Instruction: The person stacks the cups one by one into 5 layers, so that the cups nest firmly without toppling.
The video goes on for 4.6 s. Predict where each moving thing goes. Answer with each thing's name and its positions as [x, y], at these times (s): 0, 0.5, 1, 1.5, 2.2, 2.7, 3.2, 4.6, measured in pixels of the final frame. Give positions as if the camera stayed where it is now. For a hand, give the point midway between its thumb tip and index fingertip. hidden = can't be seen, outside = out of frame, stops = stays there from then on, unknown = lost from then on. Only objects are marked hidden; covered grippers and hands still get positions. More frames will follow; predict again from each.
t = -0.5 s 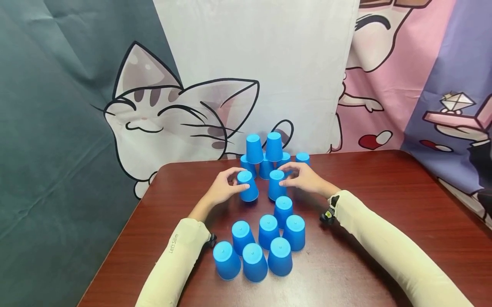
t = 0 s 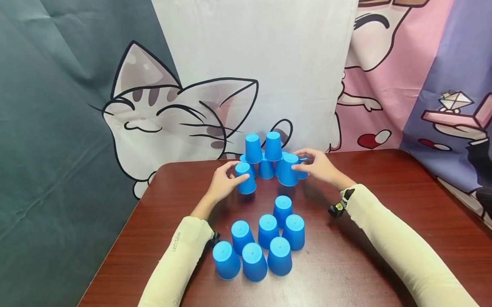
blue plastic cup: [289, 170] [294, 153] [295, 146] stops
blue plastic cup: [245, 178] [252, 181] [255, 182] [255, 182] [256, 182] [259, 176] [257, 162] [263, 126]
left hand: [244, 169] [253, 171] [255, 174] [256, 174] [256, 171] [257, 166] [255, 150] [261, 114]
right hand: [292, 161] [300, 143] [299, 137] [299, 136] [304, 139] [308, 153] [303, 174] [293, 205]

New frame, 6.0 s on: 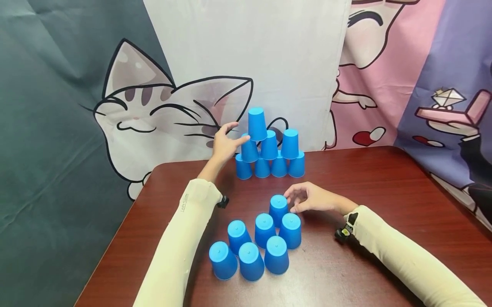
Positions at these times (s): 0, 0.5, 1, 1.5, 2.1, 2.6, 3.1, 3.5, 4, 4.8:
blue plastic cup: [278, 209] [278, 209] [278, 209] [278, 209] [278, 209] [278, 209] [278, 209] [278, 209] [276, 210] [279, 192]
blue plastic cup: [238, 235] [238, 235] [238, 235] [238, 235] [238, 235] [238, 235] [238, 235] [238, 235] [238, 235] [243, 215]
left hand: [242, 129] [244, 149] [256, 147] [254, 151] [255, 169] [250, 189] [244, 208] [240, 223] [239, 231] [243, 208]
right hand: [288, 206] [285, 207] [285, 207] [286, 208] [284, 207] [283, 205] [280, 205] [278, 205] [277, 207] [282, 186]

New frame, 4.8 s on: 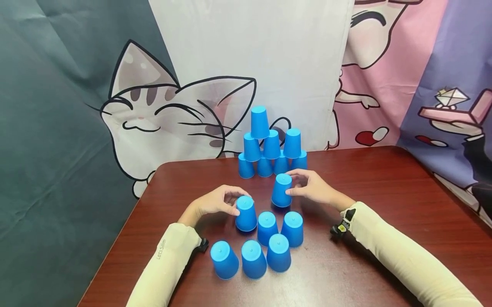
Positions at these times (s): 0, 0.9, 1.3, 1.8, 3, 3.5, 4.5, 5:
blue plastic cup: [282, 190] [286, 170] [286, 158] [284, 136] [284, 120] stops
blue plastic cup: [246, 213] [245, 182] [247, 177] [247, 178] [250, 178] [248, 179] [254, 171] [256, 163]
left hand: [246, 206] [242, 173] [244, 168] [244, 170] [249, 169] [247, 170] [251, 162] [253, 153]
right hand: [285, 185] [290, 162] [290, 150] [289, 126] [288, 110] [288, 112] [297, 138] [296, 154]

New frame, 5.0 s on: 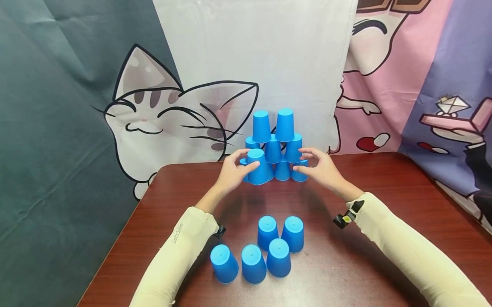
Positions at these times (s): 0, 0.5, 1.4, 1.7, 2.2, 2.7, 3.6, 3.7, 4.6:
blue plastic cup: [258, 166] [259, 157] [260, 157] [259, 159] [258, 161] [257, 168] [253, 171] [254, 171] [262, 176]
blue plastic cup: [292, 234] [292, 234] [292, 234] [299, 220] [314, 188] [323, 170] [320, 165] stops
left hand: [254, 156] [256, 145] [257, 145] [256, 147] [254, 150] [254, 158] [250, 161] [251, 162] [260, 167]
right hand: [297, 158] [297, 170] [294, 227] [300, 212] [317, 179] [327, 161] stops

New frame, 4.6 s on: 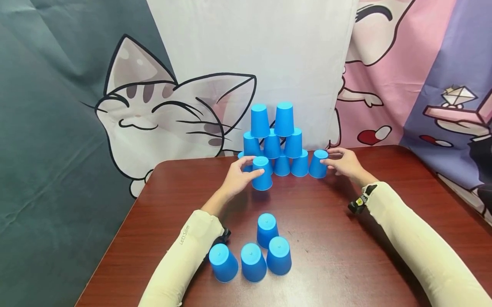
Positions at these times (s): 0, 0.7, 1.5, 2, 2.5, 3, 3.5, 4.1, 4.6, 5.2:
blue plastic cup: [261, 173] [267, 182] [274, 182] [281, 181] [284, 188] [285, 190] [284, 190] [284, 190] [286, 189] [298, 175]
left hand: [259, 163] [266, 173] [274, 172] [280, 170] [284, 180] [282, 182] [269, 181] [270, 196] [270, 208] [269, 222]
right hand: [325, 156] [326, 157] [310, 164] [293, 177] [296, 180] [293, 183] [289, 184] [287, 184] [288, 183] [303, 168]

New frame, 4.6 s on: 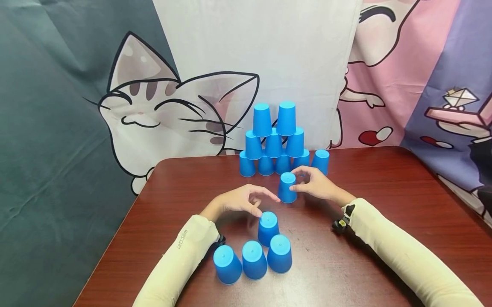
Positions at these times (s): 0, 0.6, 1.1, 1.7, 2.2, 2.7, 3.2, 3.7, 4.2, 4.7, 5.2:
blue plastic cup: [288, 188] [300, 175] [313, 158] [318, 146] [316, 142] stops
blue plastic cup: [268, 228] [268, 228] [269, 228] [274, 221] [282, 216] [289, 213] [294, 214] [294, 214] [294, 214] [295, 214] [302, 198]
left hand: [271, 207] [270, 220] [271, 222] [275, 216] [282, 210] [288, 207] [284, 205] [278, 214] [280, 235] [282, 243] [280, 244]
right hand: [290, 182] [304, 167] [319, 149] [323, 137] [321, 134] [321, 135] [328, 145] [305, 183] [296, 202] [297, 206] [303, 189]

